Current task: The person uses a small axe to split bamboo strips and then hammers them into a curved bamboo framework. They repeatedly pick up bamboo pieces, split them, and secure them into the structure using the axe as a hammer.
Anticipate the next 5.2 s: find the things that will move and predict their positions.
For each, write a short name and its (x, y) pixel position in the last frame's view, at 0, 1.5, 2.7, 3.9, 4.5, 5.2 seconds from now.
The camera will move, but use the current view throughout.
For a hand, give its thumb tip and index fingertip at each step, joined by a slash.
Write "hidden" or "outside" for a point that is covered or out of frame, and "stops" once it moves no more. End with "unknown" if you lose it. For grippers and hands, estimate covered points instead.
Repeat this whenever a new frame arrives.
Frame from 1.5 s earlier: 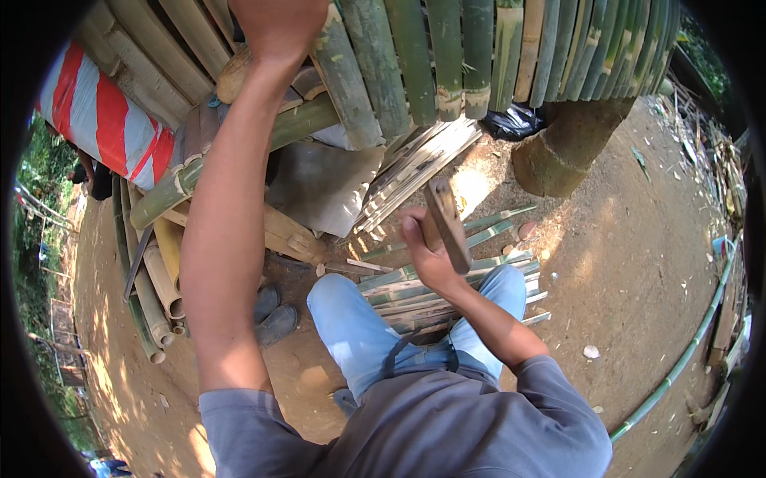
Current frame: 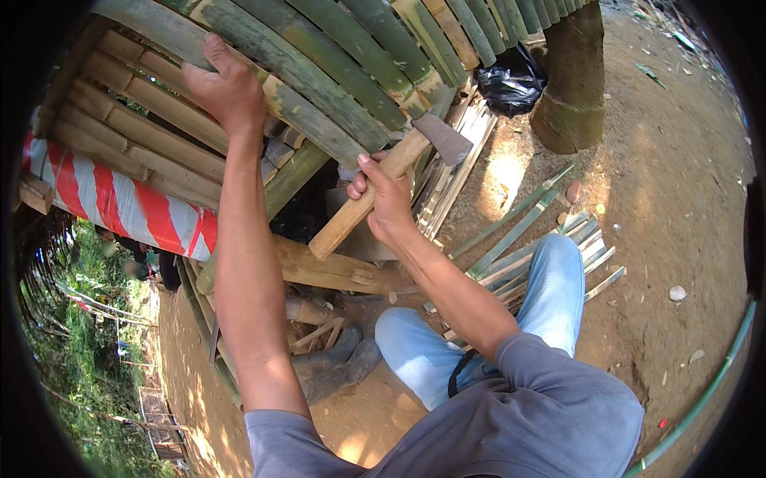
small axe with wooden handle: (389, 173) (398, 174) (451, 229) (435, 187) (421, 169) (406, 168)
green bamboo strip with tan patches: (245, 79) (203, 28) (239, 64) (283, 92) stops
right hand: (364, 156)/(375, 158) (374, 158)/(381, 160) (428, 226)/(428, 217) (406, 205)/(419, 208) (410, 188)/(419, 195) (399, 191)/(407, 196)

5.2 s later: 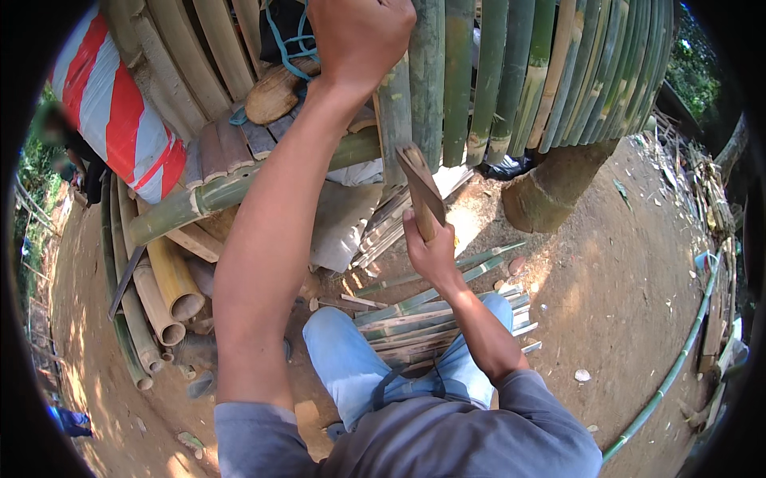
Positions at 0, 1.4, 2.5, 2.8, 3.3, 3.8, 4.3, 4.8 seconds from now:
small axe with wooden handle: (423, 201) (455, 242) (467, 308) (470, 310) (473, 310) (477, 313) (473, 336) (453, 355)
green bamboo strip with tan patches: (390, 72) (379, 45) outside outside outside (376, 86) stops
left hand: outside outside outside outside outside (349, 11)/outside (431, 392)/(430, 388) (385, 327)/(379, 320)
right hand: (407, 220)/(410, 227) (424, 258)/(429, 274) (453, 319)/(456, 330) (457, 319)/(459, 331) (459, 320)/(461, 332) (467, 316)/(466, 325) (469, 335)/(461, 342) (448, 351)/(442, 357)

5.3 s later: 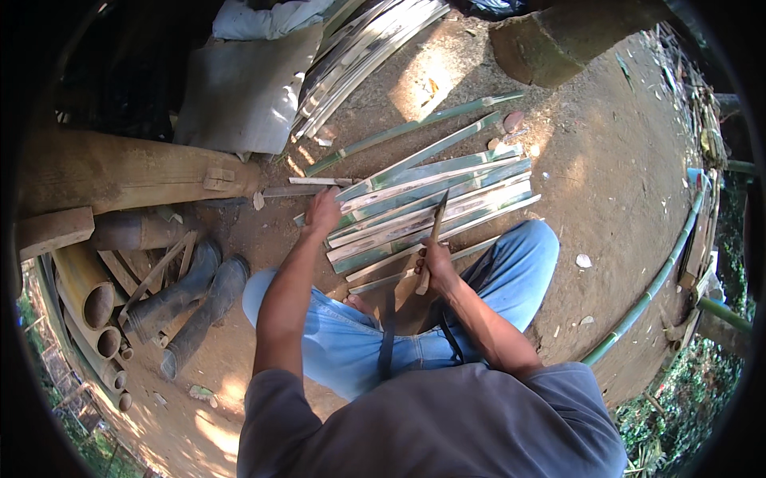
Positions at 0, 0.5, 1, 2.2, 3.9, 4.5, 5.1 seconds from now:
small axe with wooden handle: (433, 237) (431, 228) (428, 218) (428, 218) hidden hidden hidden
blue-green bamboo strip: (405, 165) (443, 122) (422, 129) (422, 138) stops
left hand: (341, 204)/(337, 195) (293, 235)/(290, 235) (355, 171)/(343, 168) (365, 198)/(360, 184) unknown
right hand: (421, 240)/(419, 245) (418, 172)/(405, 151) (495, 191)/(489, 183) (478, 209)/(477, 205) (305, 28)/(269, 23) outside outside

